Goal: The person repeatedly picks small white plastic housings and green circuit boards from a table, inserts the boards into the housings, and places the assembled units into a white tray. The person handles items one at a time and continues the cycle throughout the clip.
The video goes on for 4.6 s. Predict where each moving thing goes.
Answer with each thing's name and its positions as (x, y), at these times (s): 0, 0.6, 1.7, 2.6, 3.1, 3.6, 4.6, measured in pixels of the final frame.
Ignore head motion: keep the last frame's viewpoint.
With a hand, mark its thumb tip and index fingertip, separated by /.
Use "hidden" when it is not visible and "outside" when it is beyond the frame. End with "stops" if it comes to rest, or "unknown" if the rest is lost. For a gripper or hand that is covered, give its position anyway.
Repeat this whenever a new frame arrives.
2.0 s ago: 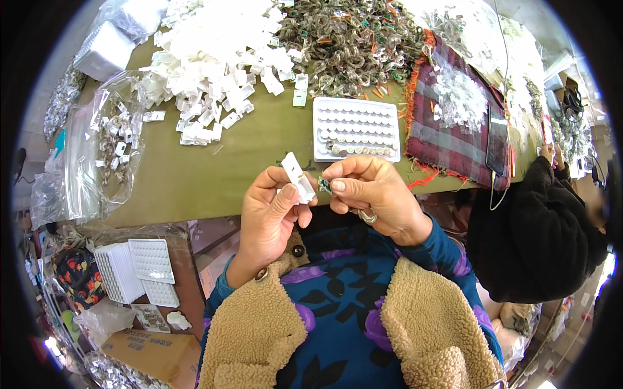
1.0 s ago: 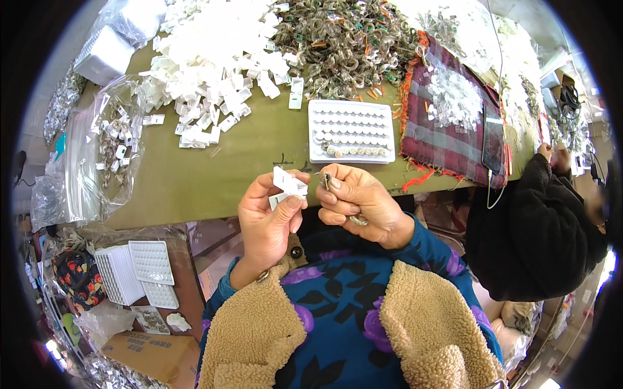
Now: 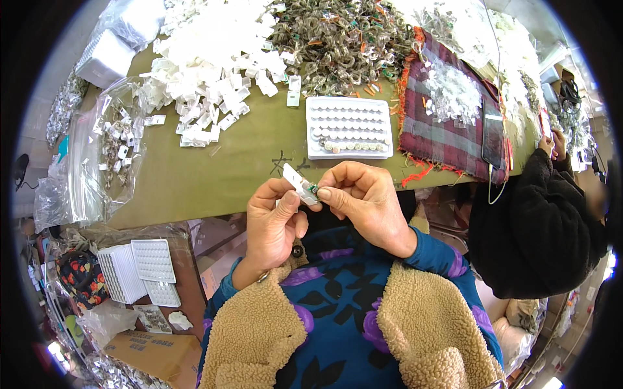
white hinged plastic housing: (300, 185) (297, 180) (291, 196) (344, 179) (350, 173) (349, 166) (345, 174)
green circuit board with coiled wire: (311, 189) (308, 188) (305, 200) (347, 190) (353, 184) (353, 177) hidden
left hand: (292, 194)/(299, 185) (296, 188)/(300, 182) (293, 202)/(296, 193) (341, 191)/(344, 184) (347, 184)/(349, 177) (341, 176)/(350, 164) (348, 188)/(353, 184)
right hand: (320, 192)/(319, 191) (314, 209)/(310, 189) (322, 206)/(324, 203) (390, 152)/(390, 138) (392, 141)/(393, 129) (387, 155)/(387, 146) (356, 195)/(353, 174)

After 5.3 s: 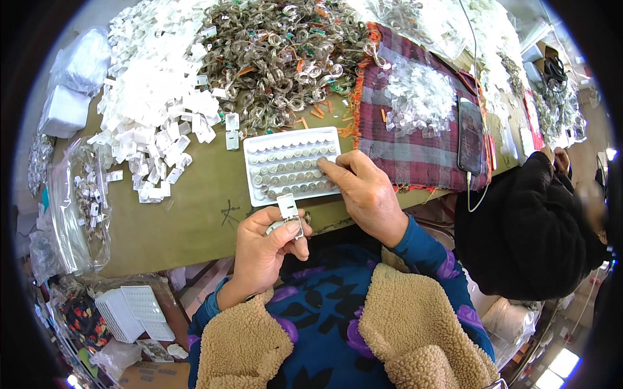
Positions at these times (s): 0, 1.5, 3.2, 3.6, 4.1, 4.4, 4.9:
white hinged plastic housing: (290, 214) (283, 230) (315, 221) (314, 230) (316, 230) (304, 237) (224, 233)
white hinged plastic housing: (232, 131) (232, 131) (232, 131) (232, 131) (232, 131) (232, 131) (210, 155)
left hand: (293, 222)/(301, 210) (287, 247)/(292, 240) (302, 225)/(317, 209) (300, 227)/(314, 214) (309, 232)/(315, 217) (300, 237)/(305, 222) (215, 216)/(225, 210)
right hand: (342, 184)/(327, 164) (282, 228)/(282, 219) (350, 201)/(344, 193) (337, 236)/(314, 222) (334, 228)/(331, 223) (316, 233)/(315, 232) (244, 127)/(245, 126)

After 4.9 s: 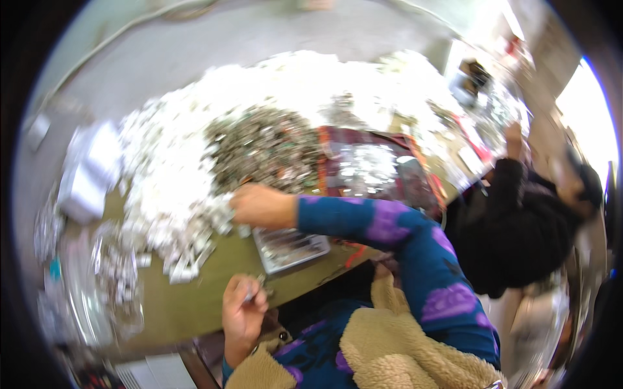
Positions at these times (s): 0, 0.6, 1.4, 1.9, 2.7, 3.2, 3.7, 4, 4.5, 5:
white hinged plastic housing: (231, 239) (215, 262) (243, 276) (243, 279) (234, 270) (257, 282) (281, 290) (286, 291) (280, 287) (277, 279)
green circuit board with coiled wire: hidden hidden hidden hidden (289, 115) (289, 285) (305, 293) (297, 263) (296, 281) (298, 272)
left hand: (240, 283)/(247, 279) (223, 274)/(219, 264) (236, 281)/(247, 272) (236, 282)/(247, 275) (227, 271)/(239, 264) (247, 286)/(267, 271) (278, 298)/(286, 289) (280, 294)/(286, 286) (283, 291)/(280, 278) (279, 283)/(276, 271)
right hand: (249, 220)/(249, 219) (237, 274)/(235, 263) (311, 197)/(314, 191) (307, 151)/(311, 152) (294, 113)/(295, 113) (300, 284)/(304, 279) (288, 280)/(279, 278) (301, 266)/(298, 264) (298, 290)/(295, 283) (304, 274)/(300, 272)

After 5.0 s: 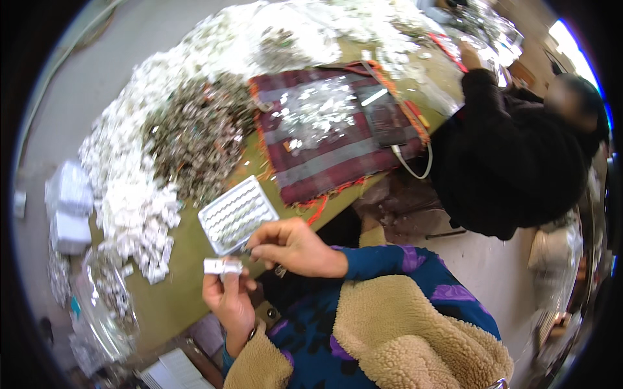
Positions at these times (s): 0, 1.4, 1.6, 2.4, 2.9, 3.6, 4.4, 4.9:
white hinged plastic housing: (223, 266) (229, 277) (229, 280) (237, 267) (259, 265) (254, 256) (247, 257) (240, 256)
green circuit board with coiled wire: (245, 253) (241, 269) (241, 273) (245, 273) (251, 269) (259, 264) (255, 266) hidden
left hand: (229, 268)/(227, 255) (243, 276)/(237, 268) (239, 280)/(231, 276) (228, 273)/(241, 260) (260, 277)/(265, 268) (250, 266)/(257, 256) (244, 270)/(249, 259) (241, 271)/(250, 265)
right hand: (252, 255)/(249, 252) (256, 280)/(246, 273) (260, 276)/(251, 266) (263, 268)/(261, 261) (269, 265)/(267, 259) (271, 194)/(268, 188) (263, 263)/(250, 261) (257, 274)/(230, 266)

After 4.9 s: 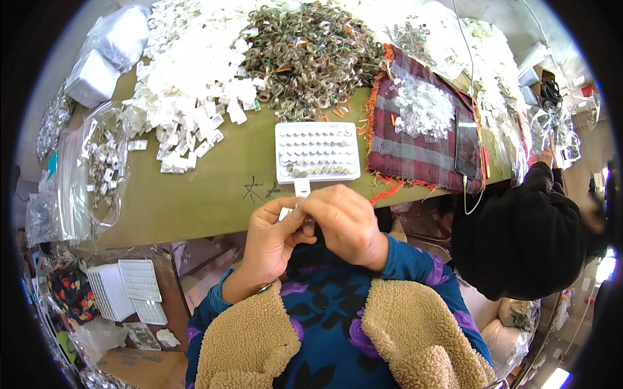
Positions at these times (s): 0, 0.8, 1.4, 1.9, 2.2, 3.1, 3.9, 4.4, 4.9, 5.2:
white hinged plastic housing: (303, 192) (300, 182) (299, 192) (303, 190) (293, 199) (303, 218) (337, 215) (336, 213) (336, 214) (326, 213)
left hand: (295, 207)/(305, 206) (302, 197)/(307, 191) (297, 198)/(307, 187) (300, 203)/(304, 200) (291, 210)/(296, 208) (287, 211)/(307, 211) (329, 208)/(333, 207) (329, 206)/(332, 204) (328, 205)/(334, 208) (313, 209)/(327, 199)
right hand: (315, 220)/(302, 196) (322, 214)/(319, 185) (349, 153)/(349, 144) (314, 207)/(313, 196) (301, 233)/(298, 212) (311, 231)/(313, 216) (418, 149)/(416, 142) (415, 148)/(411, 144) (405, 162)/(406, 158) (390, 168)/(389, 163)

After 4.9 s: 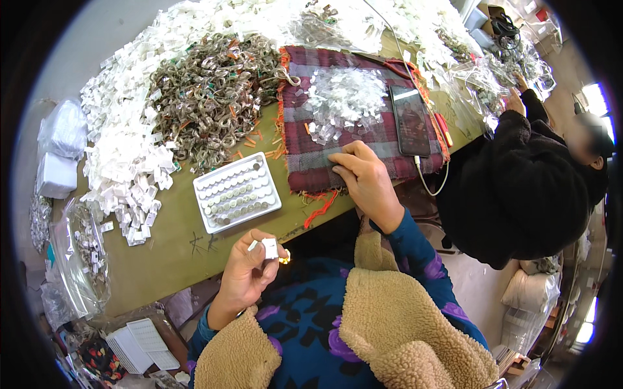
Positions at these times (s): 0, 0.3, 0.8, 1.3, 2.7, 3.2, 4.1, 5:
white hinged plastic housing: (270, 248) (260, 250) (238, 276) (249, 254) hidden hidden hidden hidden
white hinged plastic housing: hidden hidden hidden hidden (163, 234) (169, 235) (190, 197) (180, 161)
left hand: (257, 243)/(269, 241) (245, 250)/(258, 236) (228, 270)/(239, 262) (243, 255)/(250, 248) (160, 235)/(159, 230) (171, 244)/(166, 238) (183, 208)/(196, 196) (175, 169)/(184, 169)
right hand: (338, 166)/(337, 162) (315, 183)/(311, 178) (268, 276)/(217, 268) (269, 249)/(265, 251) (265, 251)/(260, 247) (262, 168)/(262, 163) (227, 115)/(232, 112) (186, 120)/(193, 117)

